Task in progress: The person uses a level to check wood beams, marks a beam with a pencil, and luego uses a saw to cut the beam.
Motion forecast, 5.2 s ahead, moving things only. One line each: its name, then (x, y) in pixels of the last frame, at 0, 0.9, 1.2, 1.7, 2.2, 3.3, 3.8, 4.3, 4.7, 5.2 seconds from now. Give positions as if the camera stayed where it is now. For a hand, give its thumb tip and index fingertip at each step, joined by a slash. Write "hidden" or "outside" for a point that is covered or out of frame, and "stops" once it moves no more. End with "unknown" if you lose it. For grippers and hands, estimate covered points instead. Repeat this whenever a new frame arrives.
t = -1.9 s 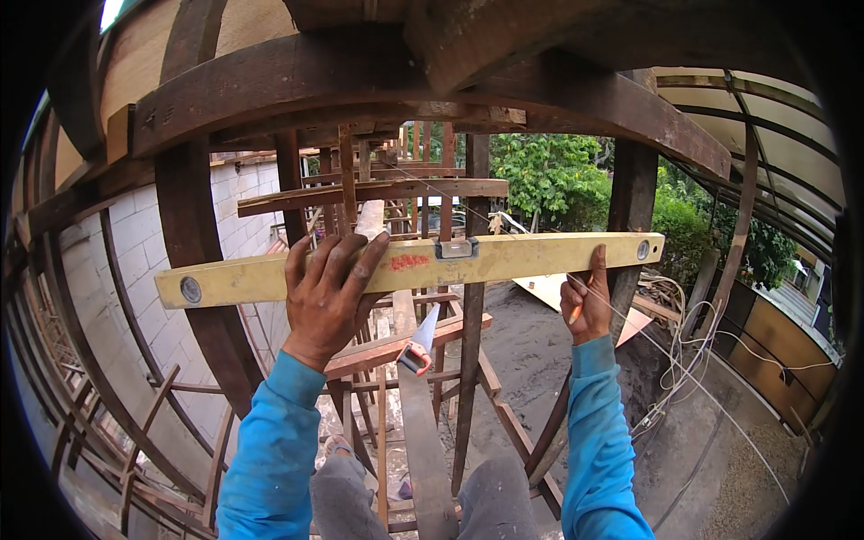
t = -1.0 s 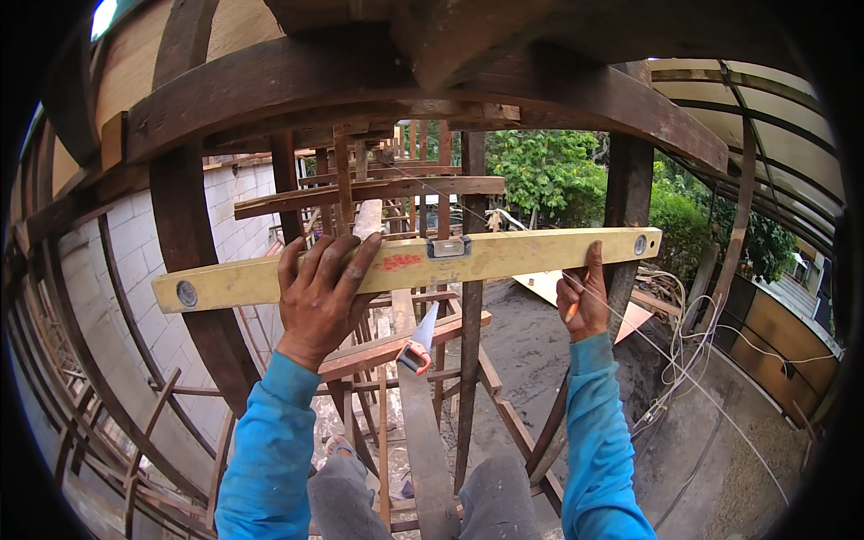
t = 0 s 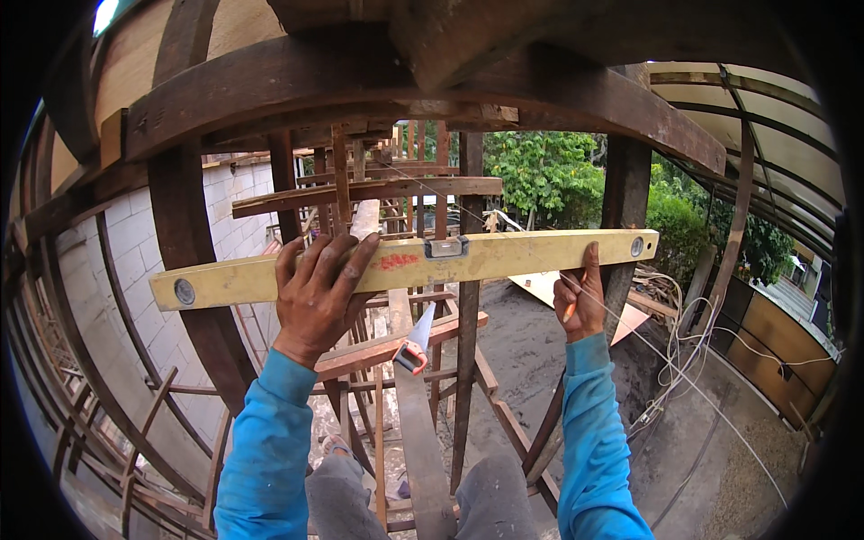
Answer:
orange carpenter pencil: (570, 310) (569, 312) (568, 313) (569, 311) hidden (610, 304) (668, 236) (654, 220) (673, 222) (687, 266)
right hand: (598, 247)/(574, 248) (597, 247)/(573, 249) (596, 246)/(573, 249) (595, 246)/(571, 251) (599, 246)/(575, 249) (636, 290)/(606, 294) (665, 226)/(659, 232) (648, 213)/(645, 221) (671, 214)/(667, 221) (683, 257)/(678, 263)

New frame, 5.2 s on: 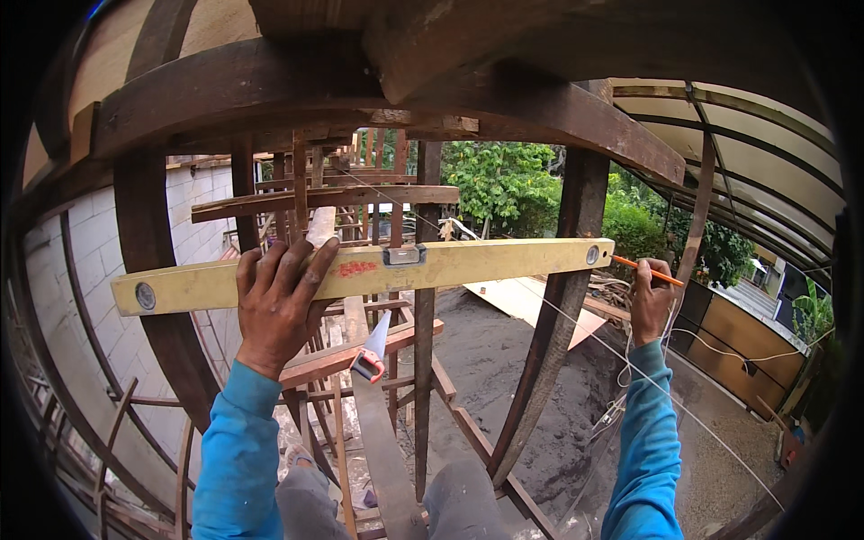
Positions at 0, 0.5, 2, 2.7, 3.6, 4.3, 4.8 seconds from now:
yellow spirit level: (371, 269) (301, 277) (295, 275) (257, 468) outside hidden hidden
orange carpenter pencil: (648, 271) (265, 307) (163, 239) (468, 459) (471, 430) (476, 434) (474, 440)
left hand: (324, 293)/(339, 241) (330, 293)/(332, 243) (351, 290)/(347, 241) (276, 467)/(284, 451) unknown
right hand: (644, 262)/(639, 268) (244, 322)/(239, 301) (155, 260)/(168, 248) (473, 456)/(462, 450) (470, 425)/(464, 424) (473, 429)/(468, 429) (469, 435)/(464, 436)

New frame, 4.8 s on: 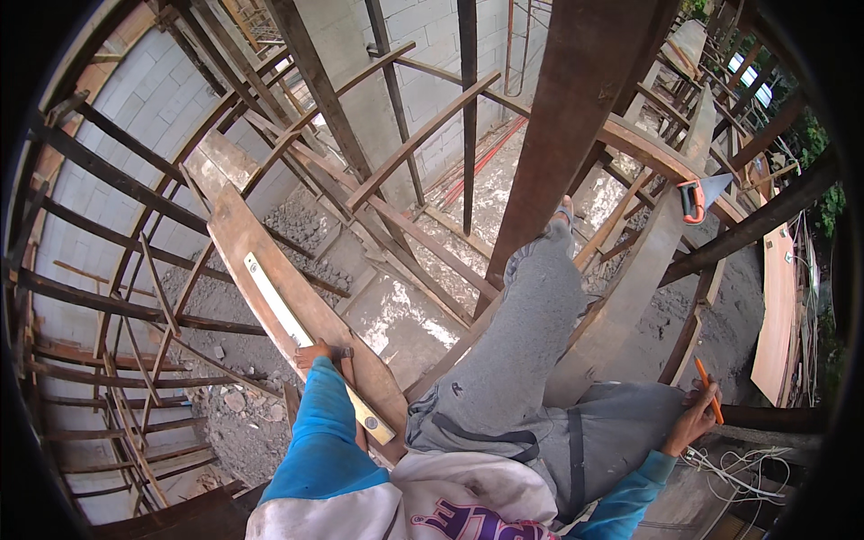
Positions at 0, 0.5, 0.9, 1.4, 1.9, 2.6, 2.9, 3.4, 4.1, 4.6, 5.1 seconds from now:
yellow spirit level: (317, 354) (275, 312) stops
orange carpenter pencil: (709, 390) (693, 348) (700, 357) (699, 359) (698, 360) (697, 344) (694, 342) (696, 340) (701, 335) stops
cigarette: hidden hidden hidden (451, 62) (592, 70) (596, 77) (578, 61) (580, 65) (592, 80) stops
left hand: (322, 337)/(297, 350) (489, 347)/(526, 328) outside (448, 76)/(447, 56) (573, 39)/(598, 56) (558, 44)/(583, 84) (562, 50)/(580, 79) (548, 56)/(566, 76) stops
right hand: (715, 385)/(706, 374) (700, 332)/(684, 348) (707, 343)/(690, 356) (708, 346)/(692, 358) (707, 348)/(691, 359) (696, 338)/(688, 341) (691, 336)/(685, 339) (699, 334)/(686, 337) stops

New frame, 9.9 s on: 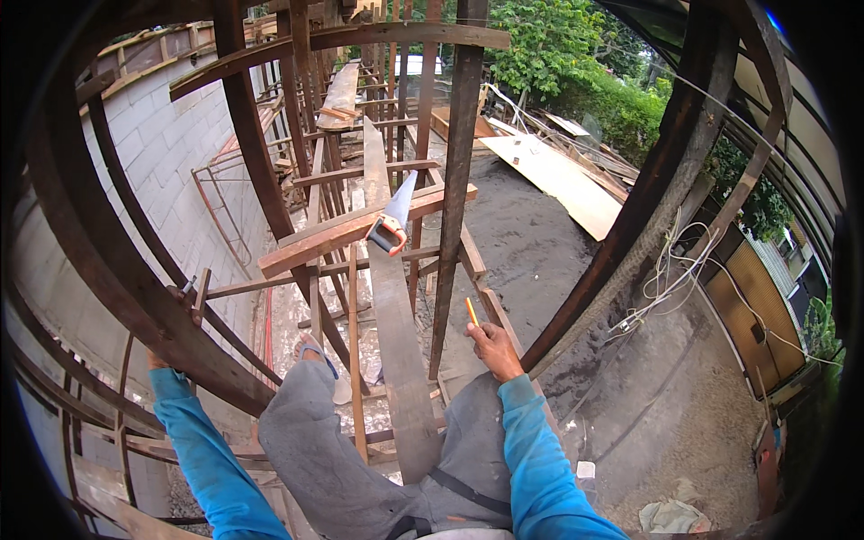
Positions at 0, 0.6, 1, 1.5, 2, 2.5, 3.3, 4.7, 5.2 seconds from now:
left hand: (153, 302)/(172, 294) (149, 304)/(175, 295) (149, 303)/(172, 293) (153, 302)/(173, 294) (144, 296)/(177, 289) (146, 296)/(177, 288) (140, 298)/(174, 279) stops
right hand: (469, 325)/(468, 339) (469, 325)/(467, 338) (469, 325)/(468, 338) (470, 324)/(468, 337) (477, 320)/(476, 335) (488, 314)/(476, 331) (594, 529)/(587, 502) unknown

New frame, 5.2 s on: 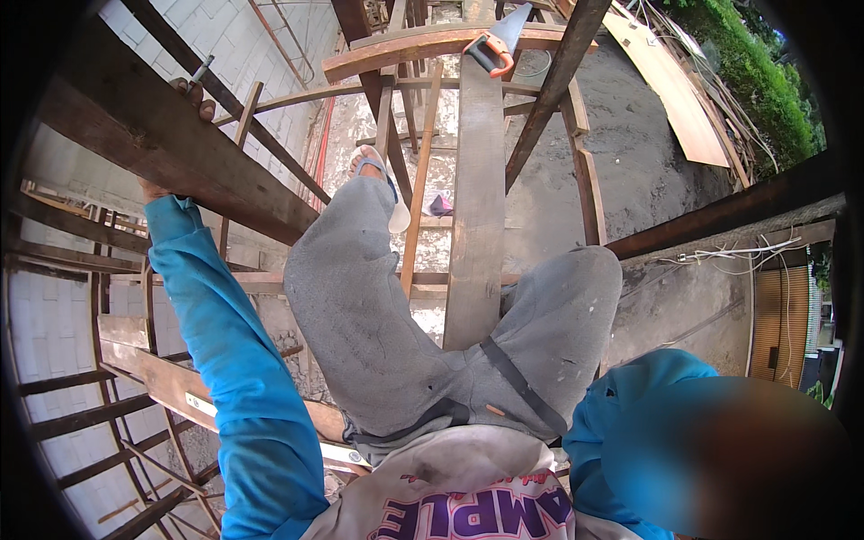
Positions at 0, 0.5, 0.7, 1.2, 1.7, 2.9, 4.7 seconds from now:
cigarette: (201, 69) (205, 72) (202, 86) (168, 143) (144, 196) hidden hidden
left hand: (134, 118)/(166, 93) (138, 119)/(166, 87) (144, 127)/(168, 96) (155, 126)/(185, 94) (150, 207)/(157, 181) outside (395, 68)/(390, 35)

